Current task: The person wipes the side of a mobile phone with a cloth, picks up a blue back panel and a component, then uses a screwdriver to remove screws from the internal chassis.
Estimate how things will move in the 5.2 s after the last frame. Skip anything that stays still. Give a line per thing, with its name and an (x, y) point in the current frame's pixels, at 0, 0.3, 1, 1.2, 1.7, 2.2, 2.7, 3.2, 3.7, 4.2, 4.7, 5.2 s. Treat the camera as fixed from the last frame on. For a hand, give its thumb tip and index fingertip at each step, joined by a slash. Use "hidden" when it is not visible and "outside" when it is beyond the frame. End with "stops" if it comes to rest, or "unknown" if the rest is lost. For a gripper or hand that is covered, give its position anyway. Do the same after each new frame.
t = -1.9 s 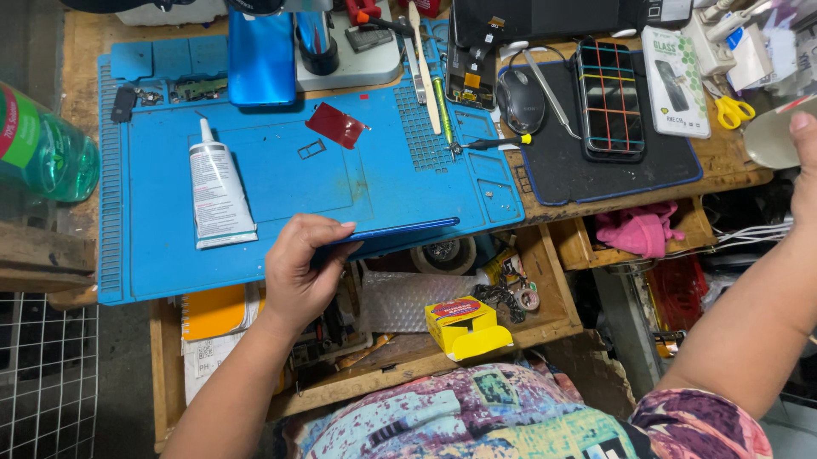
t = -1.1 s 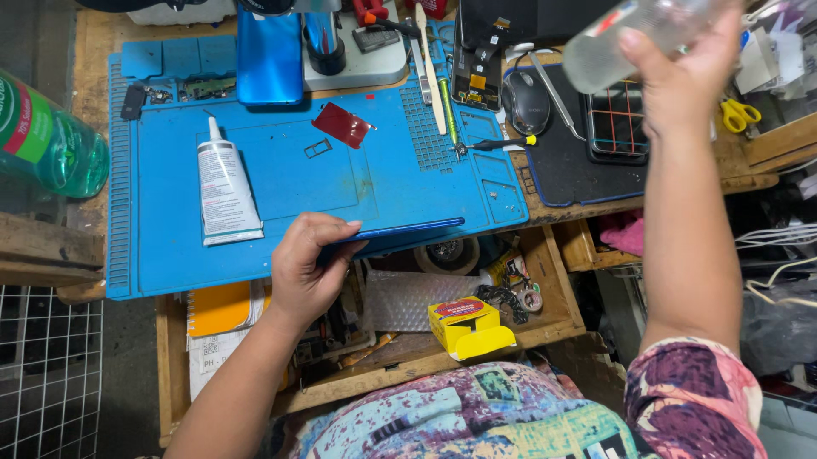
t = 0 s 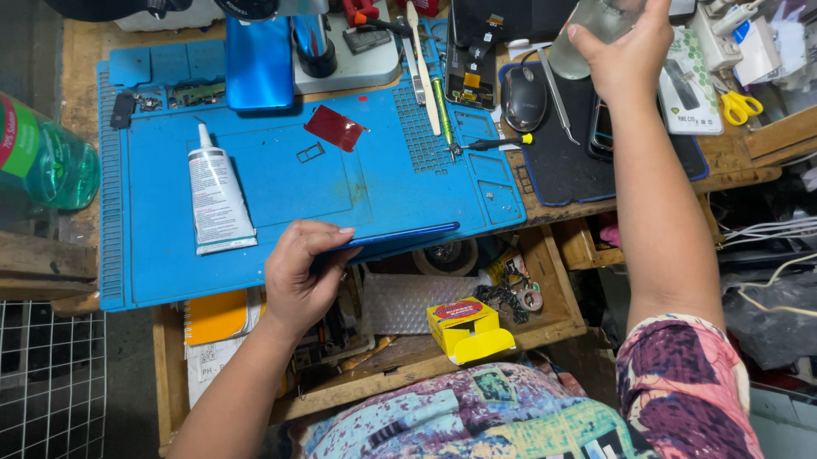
blue smartphone: (387, 240) (387, 240) (386, 237) (387, 236) (385, 235) (385, 235) (383, 238) (385, 240) (386, 239) (381, 240) (361, 239) (364, 236)
white printed pry card: hidden hidden hidden hidden (810, 20) outside outside (790, 16) (557, 230) (399, 302) (363, 292) (359, 288)
right hand: (580, 40)/outside (572, 41)/outside (723, 11)/outside (780, 43)/(808, 24) outside outside (762, 53)/(767, 49) (796, 4)/outside (523, 206)/(537, 208) (413, 282)/(399, 278) (383, 270)/(368, 262) (378, 266)/(363, 260)

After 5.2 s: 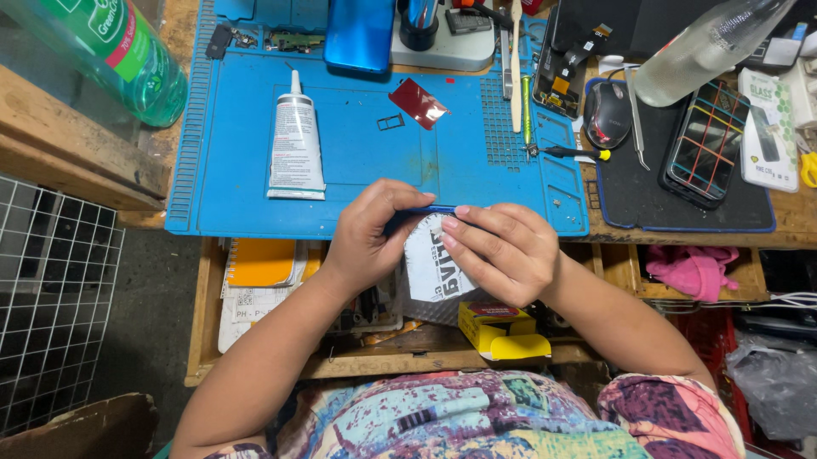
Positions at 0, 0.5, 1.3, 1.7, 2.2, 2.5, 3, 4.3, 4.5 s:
blue smartphone: (449, 210) (443, 210) (455, 212) (466, 212) (474, 217) (480, 219) (483, 212) (447, 194) (451, 193)
white printed pry card: (438, 260) (440, 255) (478, 244) (512, 242) (569, 230) (572, 227) (576, 222) (499, 203) (512, 196)
left hand: (423, 220)/(425, 201) (420, 220)/(424, 201) (425, 221)/(425, 203) (426, 219)/(425, 201) (425, 219)/(427, 203) (430, 221)/(429, 207) (424, 216)/(422, 204) (444, 200)/(449, 182) (445, 199)/(445, 185)
right hand: (459, 242)/(451, 233) (464, 242)/(455, 222) (490, 236)/(484, 221) (532, 235)/(525, 220) (545, 236)/(548, 215) (538, 231)/(546, 216) (569, 222)/(571, 208) (502, 199)/(503, 191) (516, 197)/(516, 189)

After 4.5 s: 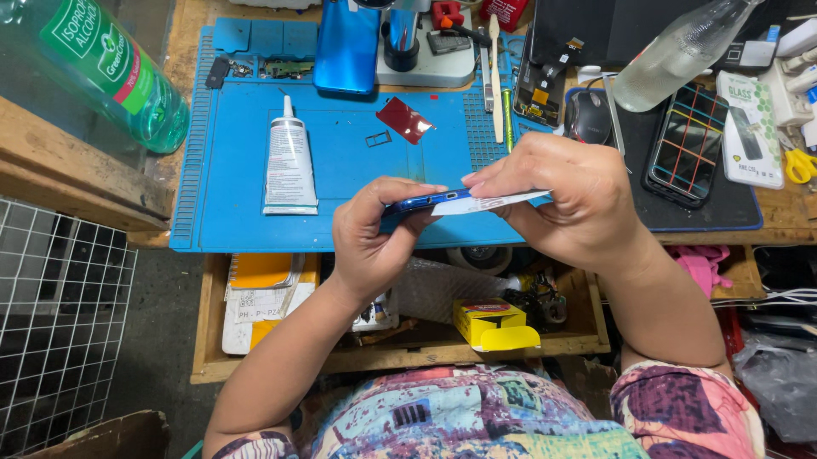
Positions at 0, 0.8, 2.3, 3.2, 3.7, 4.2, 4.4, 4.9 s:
white printed pry card: (485, 201) (513, 192) (529, 224) (525, 231) (512, 235) (501, 239) (501, 241) (760, 178)
left hand: (428, 208)/(426, 194) (428, 209)/(411, 176) (469, 219)/(461, 197) (473, 222)/(461, 200) (490, 217)/(459, 197) (481, 213)/(459, 195) (477, 213)/(455, 196) (463, 216)/(432, 197)
right hand: (490, 202)/(487, 195) (478, 199)/(490, 190) (481, 220)/(501, 219) (480, 227)/(495, 223) (472, 233)/(480, 229) (472, 240)/(477, 232) (474, 242)/(479, 235) (720, 188)/(776, 177)

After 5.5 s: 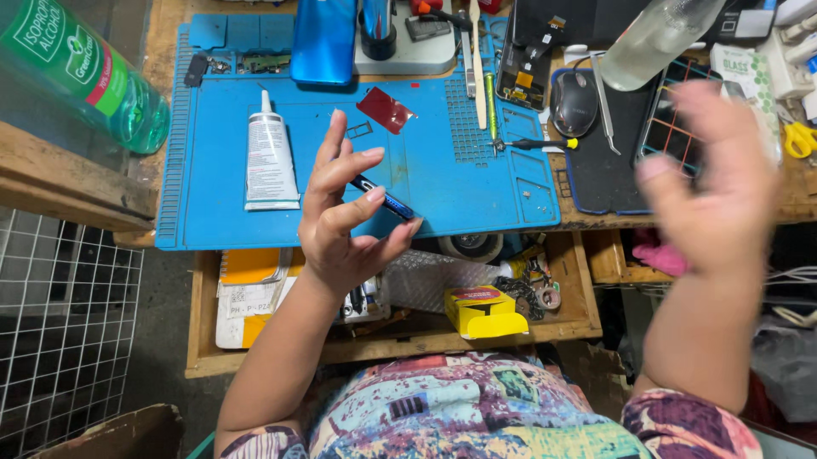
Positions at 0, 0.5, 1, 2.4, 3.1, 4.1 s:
blue smartphone: (377, 198) (362, 205) (364, 204) (455, 174) (498, 169) (455, 170)
phone back cover with black inside: hidden hidden hidden (369, 201) (384, 216) (324, 166)
left hand: (418, 221)/(380, 197) (390, 236)/(354, 201) (377, 239)/(358, 204) (341, 233)/(331, 144) (354, 261)/(327, 184) (319, 224)/(249, 169)
right hand: (645, 163)/(684, 104) (399, 242)/(359, 155) (396, 246)/(364, 155) (444, 237)/(453, 123) (461, 220)/(511, 124) (458, 200)/(408, 185)

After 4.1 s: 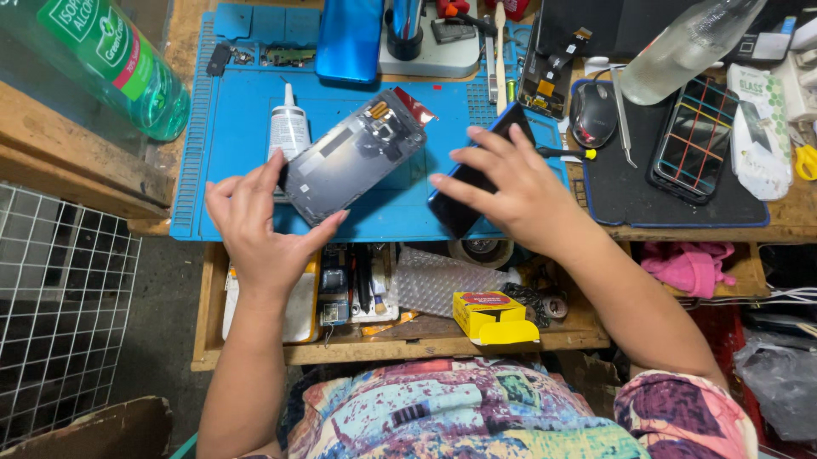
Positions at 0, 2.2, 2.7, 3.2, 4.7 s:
blue smartphone: (483, 170) (460, 177) stops
phone back cover with black inside: (354, 157) (372, 162) (372, 162) (370, 170) (393, 190)
black electric screwdriver tool: hidden hidden hidden (699, 41) (567, 234)
left hand: (343, 214)/(281, 154) (329, 194)/(337, 160) (330, 194)/(340, 156) (336, 207)/(340, 159) (368, 228)/(371, 173)

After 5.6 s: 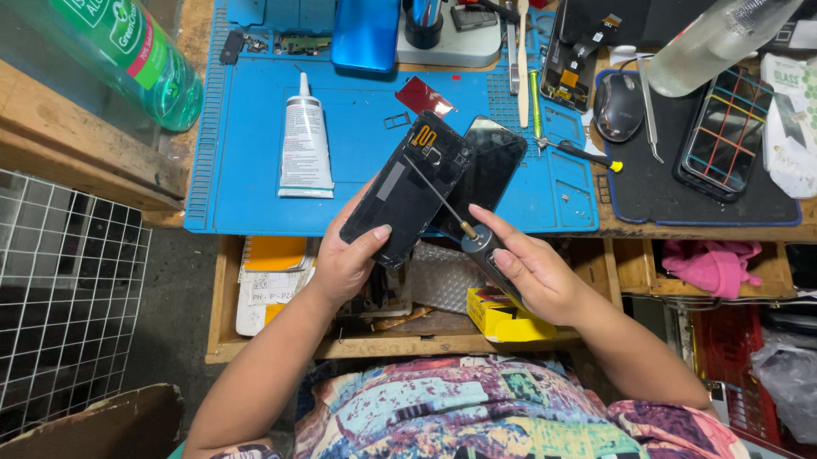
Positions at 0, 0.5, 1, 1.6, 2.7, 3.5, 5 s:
black electric screwdriver tool: (498, 261) (483, 271) (473, 270) stops
left hand: (386, 232)/(386, 177) (390, 236)/(390, 183) (389, 239)/(392, 184) (390, 244)/(394, 186) (390, 247)/(398, 191) stops
right hand: (496, 257)/(478, 211) (472, 284)/(458, 239) (464, 289)/(441, 252) (458, 291)/(434, 256) (455, 291)/(431, 259) (456, 289)/(434, 255) (455, 286)/(435, 253)

